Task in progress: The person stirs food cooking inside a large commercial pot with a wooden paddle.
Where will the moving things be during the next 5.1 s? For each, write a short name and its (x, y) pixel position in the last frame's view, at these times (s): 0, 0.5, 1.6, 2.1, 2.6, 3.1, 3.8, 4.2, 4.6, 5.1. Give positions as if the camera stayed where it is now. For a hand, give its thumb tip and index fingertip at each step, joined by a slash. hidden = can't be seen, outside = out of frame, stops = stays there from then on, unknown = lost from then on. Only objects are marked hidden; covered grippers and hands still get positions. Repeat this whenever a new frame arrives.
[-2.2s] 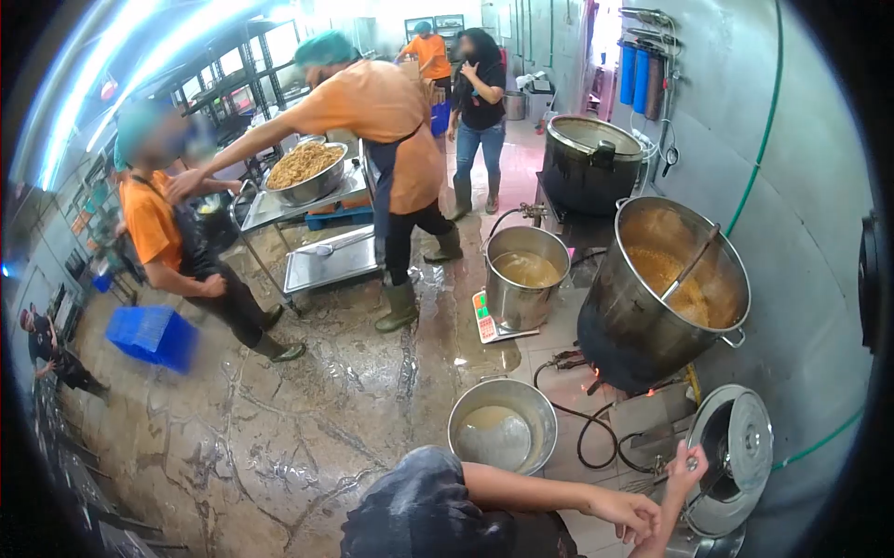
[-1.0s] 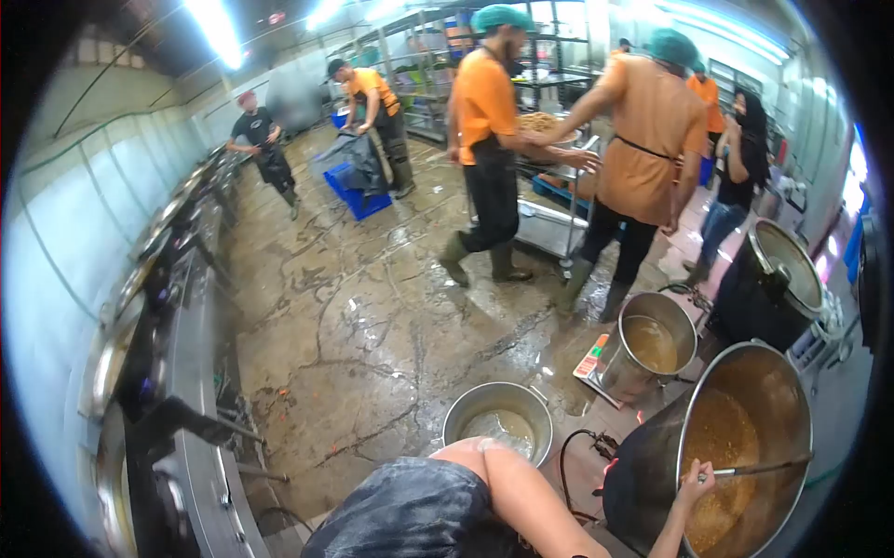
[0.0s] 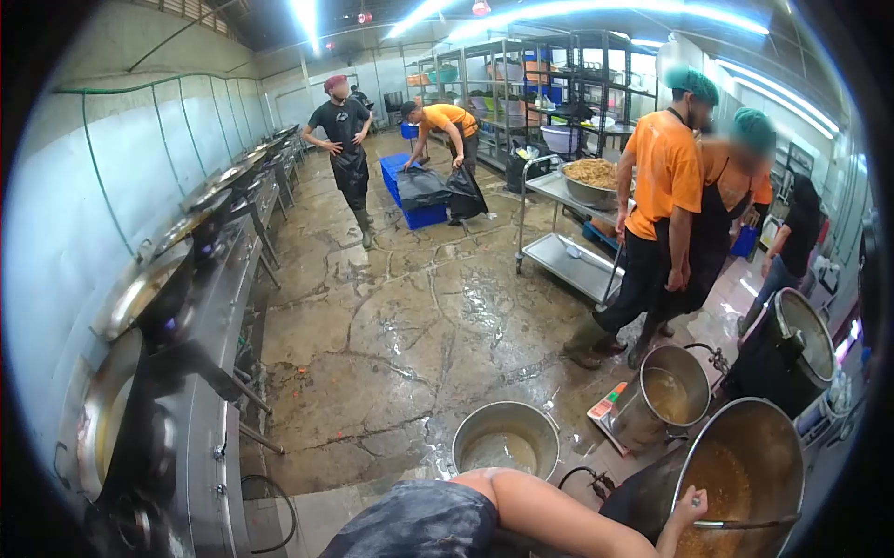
metal whisk: (696, 501) (700, 511) (701, 507) (702, 500) (707, 488) (686, 476) (683, 504) (679, 495) (674, 492) (670, 486)
right hand: (695, 484)/(692, 498) (702, 495)/(696, 510) (706, 493)/(698, 507) (704, 486)/(699, 499) (704, 473)/(703, 484) (679, 472)/(681, 475) (707, 487)/(703, 495) (682, 487)/(684, 495) (673, 490)/(675, 495) (665, 482)/(667, 484)

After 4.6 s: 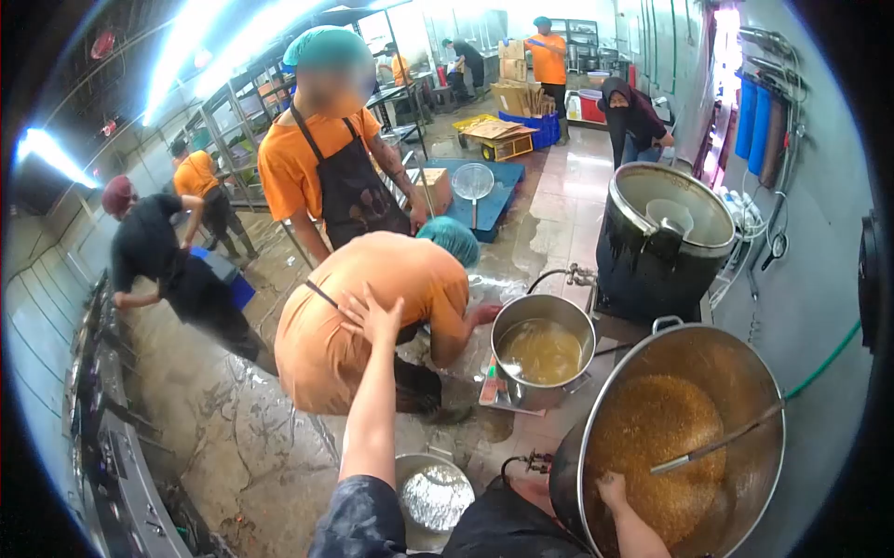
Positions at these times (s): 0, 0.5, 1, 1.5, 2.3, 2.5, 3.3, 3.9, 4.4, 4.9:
metal whisk: (601, 481) (594, 473) (625, 483) (631, 488) (632, 476) (649, 468) (673, 520) (680, 491) (654, 448) (626, 453)
left hand: (399, 299)/(360, 281) (505, 437)/(509, 430) (528, 321)/(501, 299) (505, 381)/(506, 373) (587, 542)/(595, 530) (599, 531)/(607, 516) (679, 522)/(691, 502) (634, 466)/(647, 435) (502, 456)/(503, 450) (462, 474)/(461, 473)
right hand: (598, 480)/(604, 485) (584, 474)/(589, 473) (624, 467)/(632, 470) (631, 474)/(636, 478) (655, 435)/(655, 449) (684, 431)/(678, 447) (730, 482)/(717, 488) (719, 451)/(712, 465) (669, 436)/(664, 448) (647, 449)/(642, 460)

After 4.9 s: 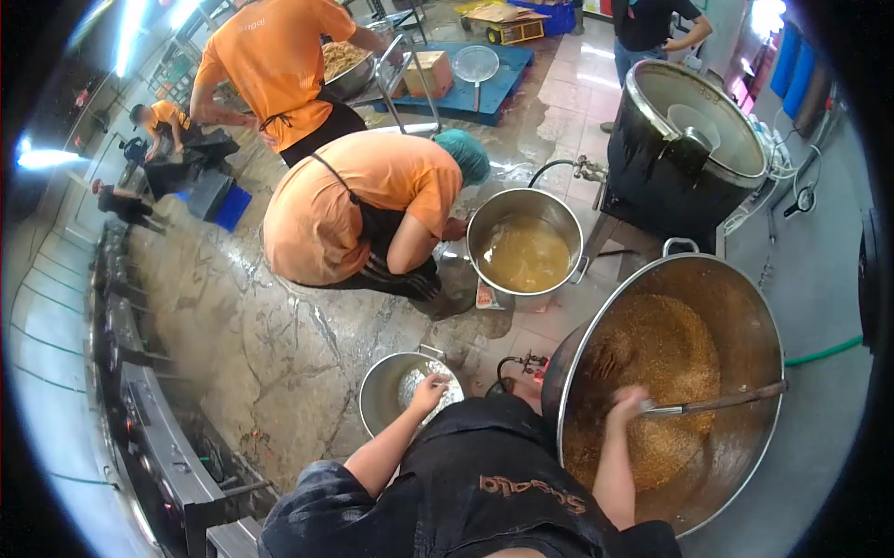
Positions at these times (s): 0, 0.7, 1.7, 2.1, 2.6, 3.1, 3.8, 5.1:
metal whisk: (617, 385) (624, 387) (632, 432) (617, 417) (706, 376) (627, 423) (624, 392) (623, 420)
left hand: (446, 386)/(445, 385) (418, 459)/(409, 455) (419, 444)/(405, 431) (406, 382)/(384, 370) (424, 280)/(402, 265) (468, 396)/(469, 391) (445, 413)/(445, 412) (533, 378)/(537, 372)
right hand: (640, 386)/(633, 398) (622, 372)/(622, 386) (630, 425)/(632, 436) (664, 416)/(646, 415) (722, 390)/(714, 383) (627, 407)/(633, 412) (618, 385)/(624, 391) (643, 406)/(638, 419)

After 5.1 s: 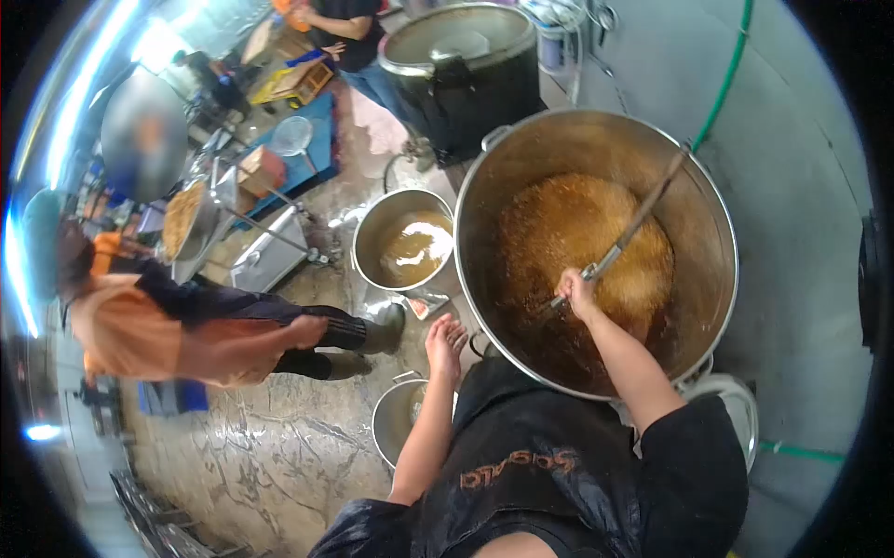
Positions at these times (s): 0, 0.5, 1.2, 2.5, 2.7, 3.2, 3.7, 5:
metal whisk: (562, 297) (558, 268) (497, 240) (520, 274) (549, 288) (526, 267) (515, 261) (588, 321)
left hand: (446, 323)/(449, 316) (443, 294)/(447, 295) (422, 295)/(429, 296) (431, 313)/(435, 307) (433, 308)/(438, 304) (422, 334)/(429, 336) (430, 338)/(435, 337) (447, 298)/(452, 296)
right hand: (568, 273)/(574, 286) (547, 259)/(549, 270) (493, 252)/(500, 257) (509, 255)/(519, 266) (541, 285)/(550, 290) (525, 277)/(532, 285) (505, 272)/(517, 278) (619, 296)/(616, 303)

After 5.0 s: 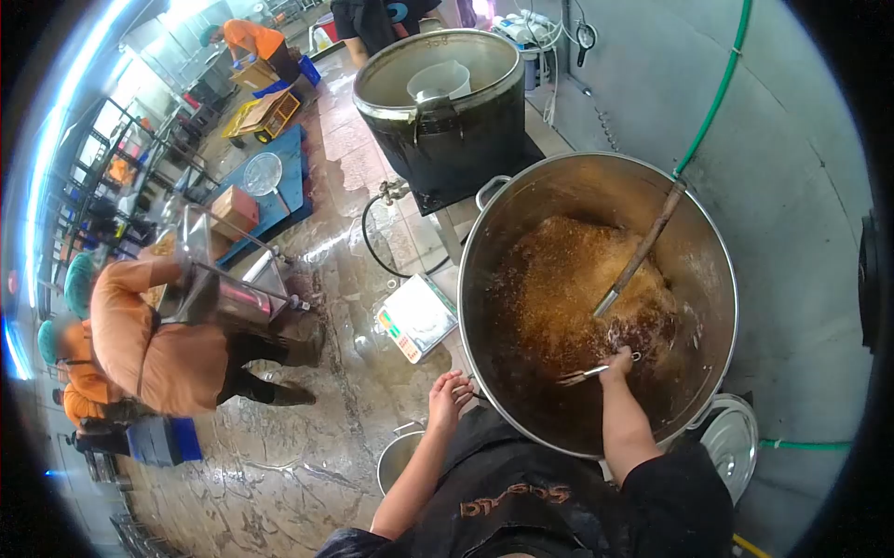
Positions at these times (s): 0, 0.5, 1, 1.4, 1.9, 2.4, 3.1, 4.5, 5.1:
metal whisk: (592, 371) (621, 238) (576, 313) (565, 304) (594, 273) (620, 313) (645, 280) (641, 317) (550, 363)
left hand: (455, 378)/(459, 373) (425, 386)/(427, 387) (430, 383)/(432, 383) (423, 407)/(426, 407) (438, 435)/(441, 434) (454, 433)/(455, 431) (450, 480)/(447, 482) (452, 496)/(453, 496) (453, 491)/(453, 492)
right hand: (621, 344)/(619, 351) (638, 234)/(632, 243) (573, 297)/(577, 305) (572, 291)/(571, 299) (596, 263)/(597, 273) (614, 290)/(615, 293) (652, 274)/(653, 277) (633, 310)/(634, 315) (556, 337)/(562, 346)

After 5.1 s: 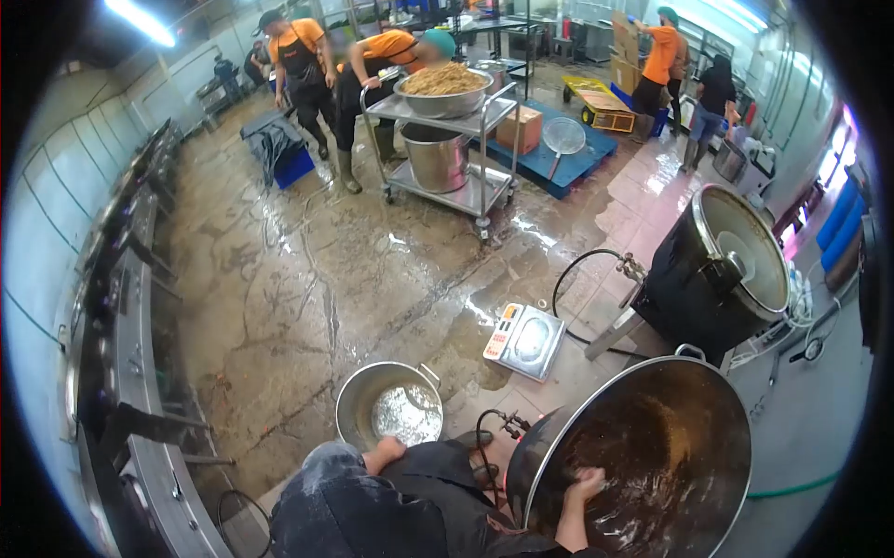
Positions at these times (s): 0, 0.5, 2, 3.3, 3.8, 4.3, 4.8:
metal whisk: (578, 476) (637, 418) (604, 538) (597, 465) (608, 466) (641, 431) (600, 460)
left hand: (404, 446)/(400, 446) (410, 442)/(408, 443) (417, 435)/(414, 435) (426, 428)/(422, 428) (531, 400)/(531, 396) (501, 408)/(504, 408) (470, 403)/(467, 405)
right hand: (604, 469)/(598, 477) (639, 409)/(632, 419) (618, 518)/(615, 529) (605, 450)/(601, 458) (609, 457)/(601, 463) (637, 424)/(628, 434) (599, 445)/(595, 459)

